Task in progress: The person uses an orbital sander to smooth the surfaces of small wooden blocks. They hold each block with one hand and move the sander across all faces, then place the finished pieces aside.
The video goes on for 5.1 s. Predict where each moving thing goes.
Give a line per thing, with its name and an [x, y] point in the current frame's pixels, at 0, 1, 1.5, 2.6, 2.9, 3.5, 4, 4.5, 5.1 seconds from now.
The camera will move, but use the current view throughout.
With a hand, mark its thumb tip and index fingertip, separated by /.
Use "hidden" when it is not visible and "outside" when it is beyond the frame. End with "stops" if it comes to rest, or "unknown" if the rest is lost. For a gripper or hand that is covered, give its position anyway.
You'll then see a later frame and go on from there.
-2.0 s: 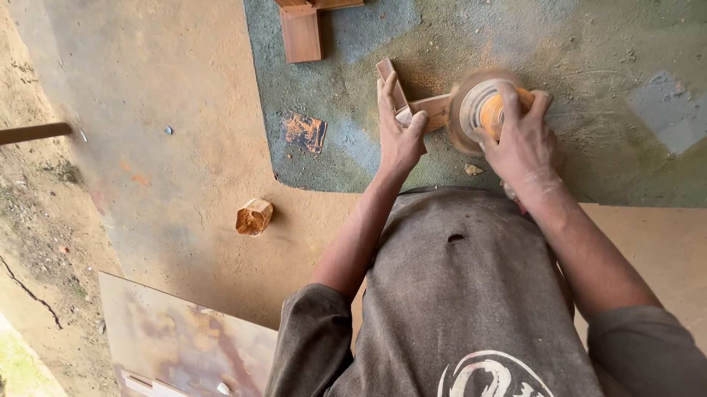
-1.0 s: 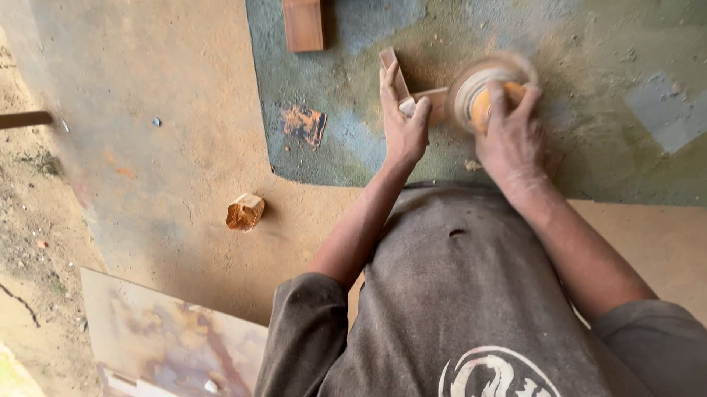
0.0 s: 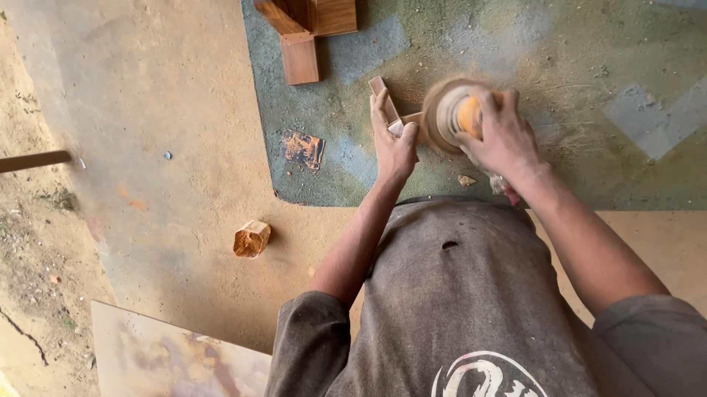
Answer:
orange and grey orbital sander: [464, 116] [554, 164] [541, 171] [453, 153] [459, 120] [461, 150] [594, 110] [607, 239] [636, 210]
pale three-armed wooden corner block: [400, 119] [422, 119] [414, 120] [430, 116] [426, 100] [422, 98] [432, 111] [437, 141] [449, 127]
left hand: [411, 128]/[381, 89] [408, 158]/[390, 126] [426, 169]/[410, 141] [424, 147]/[429, 119] [426, 138]/[429, 106] [426, 126]/[426, 83] [460, 148]/[424, 113] [438, 195]/[419, 152] [455, 174]/[443, 154]
right hand: [456, 139]/[472, 83] [537, 182]/[585, 146] [530, 193]/[572, 154] [453, 186]/[450, 140] [454, 146]/[479, 88] [460, 174]/[462, 119] [573, 128]/[636, 85] [587, 252]/[642, 242] [610, 224]/[677, 216]

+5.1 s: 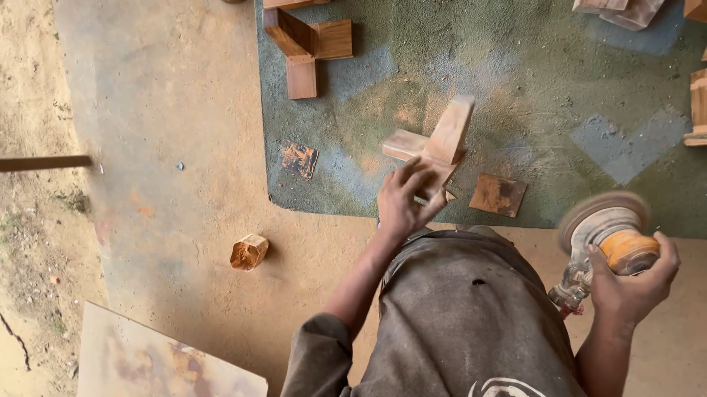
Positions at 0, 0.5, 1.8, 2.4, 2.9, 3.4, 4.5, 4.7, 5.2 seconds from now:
orange and grey orbital sander: [614, 239] [620, 214] [477, 167] [495, 171] [519, 169] [477, 178] [597, 217] [592, 213] [487, 162]
pale three-armed wooden corner block: [435, 149] [460, 124] [522, 120] [516, 124] [512, 130] [535, 131] [451, 149] [460, 148] [474, 121]
left hand: [439, 192]/[429, 173] [433, 157]/[420, 136] [476, 176]/[471, 158] [472, 175]/[473, 155] [473, 174]/[477, 153] [480, 191]/[474, 176] [429, 179]/[428, 167] [454, 163]/[449, 146] [459, 152]/[458, 141]
right hand: [591, 252]/[653, 246] [597, 228]/[662, 217] [481, 200]/[480, 144] [502, 210]/[486, 154] [521, 204]/[518, 146] [482, 211]/[478, 162] [577, 233]/[634, 213] [568, 232]/[632, 211] [484, 193]/[493, 140]

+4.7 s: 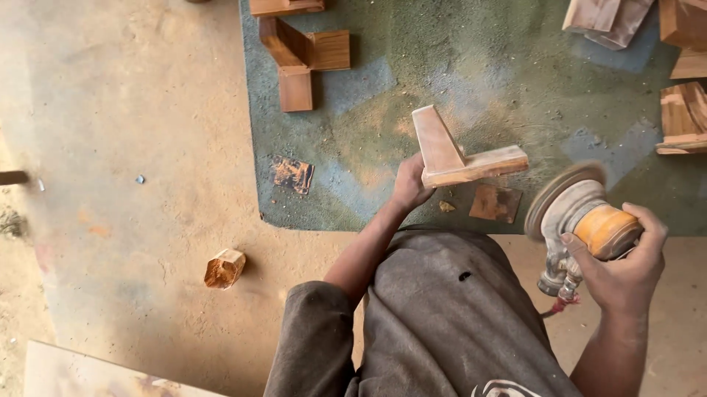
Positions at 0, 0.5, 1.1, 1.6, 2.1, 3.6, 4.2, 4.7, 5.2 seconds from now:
orange and grey orbital sander: [588, 221] [492, 175] [552, 207] [484, 174] [528, 168] [545, 191] [631, 209] [581, 242] [522, 180]
pale three-armed wooden corner block: [455, 158] [468, 131] [482, 146] [468, 126] [473, 148] [474, 171] [479, 167] [458, 155] [453, 146]
left hand: [450, 173]/[444, 156] [453, 162]/[452, 151] [451, 169]/[454, 154] [454, 172]/[455, 150] [448, 166]/[452, 157] [449, 183]/[448, 174] [443, 177]/[447, 165] [435, 165]/[432, 158] [439, 161]/[437, 152]
right hand: [566, 239]/[625, 218] [488, 205]/[499, 153] [548, 239]/[570, 176] [481, 211]/[491, 158] [517, 203]/[547, 141] [540, 229]/[560, 174] [613, 223]/[670, 193] [564, 254]/[621, 236] [512, 209]/[531, 154]

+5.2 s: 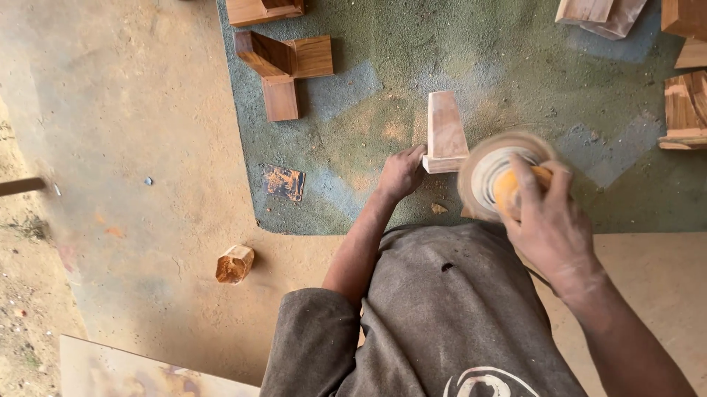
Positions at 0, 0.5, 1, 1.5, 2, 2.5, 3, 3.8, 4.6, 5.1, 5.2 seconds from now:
orange and grey orbital sander: [510, 180] [518, 175] [627, 210] [564, 245] [576, 243] [527, 170] [499, 152] [559, 253] [562, 234] [561, 227] [558, 228]
pale three-armed wooden corner block: [445, 143] [450, 150] [454, 143] [428, 103] [459, 91] [449, 114] [446, 112] [447, 170] [450, 161] outside [562, 50]
left hand: [432, 159]/[429, 150] [430, 165]/[430, 155] [429, 161]/[431, 144] [427, 132]/[398, 99] [446, 98]/[442, 89] [449, 140]/[444, 118] [451, 137]/[448, 116] [415, 201]/[423, 192] [437, 199]/[447, 182] [541, 78]/[512, 39] [529, 162]/[519, 111]
right hand: [502, 208]/[518, 155] [517, 211]/[540, 149] [607, 225]/[672, 190] [543, 255]/[598, 246] [556, 249]/[616, 244] [514, 201]/[565, 148] [499, 178]/[513, 123] [541, 266]/[590, 253] [544, 245]/[590, 222] [541, 239]/[590, 222] [538, 239]/[586, 223]

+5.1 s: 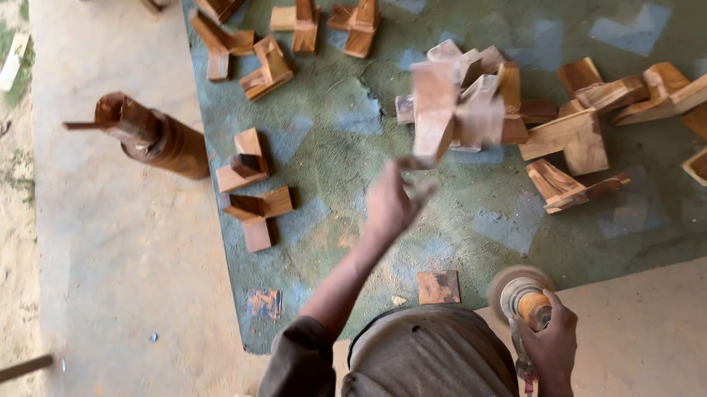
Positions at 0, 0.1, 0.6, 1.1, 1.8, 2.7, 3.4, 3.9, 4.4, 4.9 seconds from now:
orange and grey orbital sander: [527, 302] [525, 304] [525, 326] [541, 329] [565, 333] [390, 228] [409, 255] [397, 225] [406, 242] [449, 256]
pale three-armed wooden corner block: [447, 110] [442, 169] stops
brown three-armed wooden corner block: [564, 190] [564, 190] [564, 190] [554, 241] [352, 246] [353, 258] stops
left hand: [435, 188]/[408, 168] [460, 248]/[441, 212] [507, 247]/[507, 213] [523, 258]/[543, 250] [359, 285]/[340, 273] [347, 236]/[347, 235] [357, 238]/[357, 237] [356, 235]/[355, 234] [351, 233]/[351, 231] [358, 251]/[333, 241]
right hand: [514, 318]/[549, 292] [512, 319]/[547, 294] [510, 338]/[544, 320] [530, 355]/[578, 341] [548, 343]/[574, 302] [396, 251]/[386, 212] [413, 275]/[415, 235] [401, 243]/[402, 202] [406, 262]/[409, 221] [452, 273]/[455, 230]

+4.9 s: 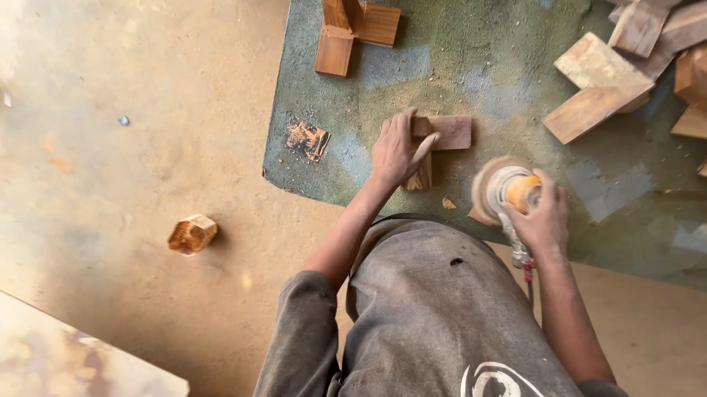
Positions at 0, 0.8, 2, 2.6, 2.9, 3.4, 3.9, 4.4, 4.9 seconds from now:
orange and grey orbital sander: [511, 190] [517, 202] [487, 185] [495, 190] [506, 177] [510, 157] [506, 202] [515, 172] [520, 212]
brown three-armed wooden corner block: [429, 140] [456, 71] [462, 140] [466, 138] [468, 136] [465, 135] [470, 140] [469, 136] [476, 141]
left hand: [434, 136]/[410, 112] [486, 114]/[458, 63] [450, 175]/[456, 154] [464, 169]/[470, 154] [474, 172]/[472, 157] [473, 175]/[470, 155] [473, 176]/[472, 157] [471, 175]/[473, 156] [477, 173]/[475, 157]
right hand: [502, 207]/[537, 168] [502, 218]/[551, 190] [478, 200]/[492, 162] [476, 201]/[519, 169] [485, 194]/[530, 160] [492, 173]/[535, 136] [488, 219]/[527, 185] [500, 189]/[542, 154] [507, 227]/[548, 192]

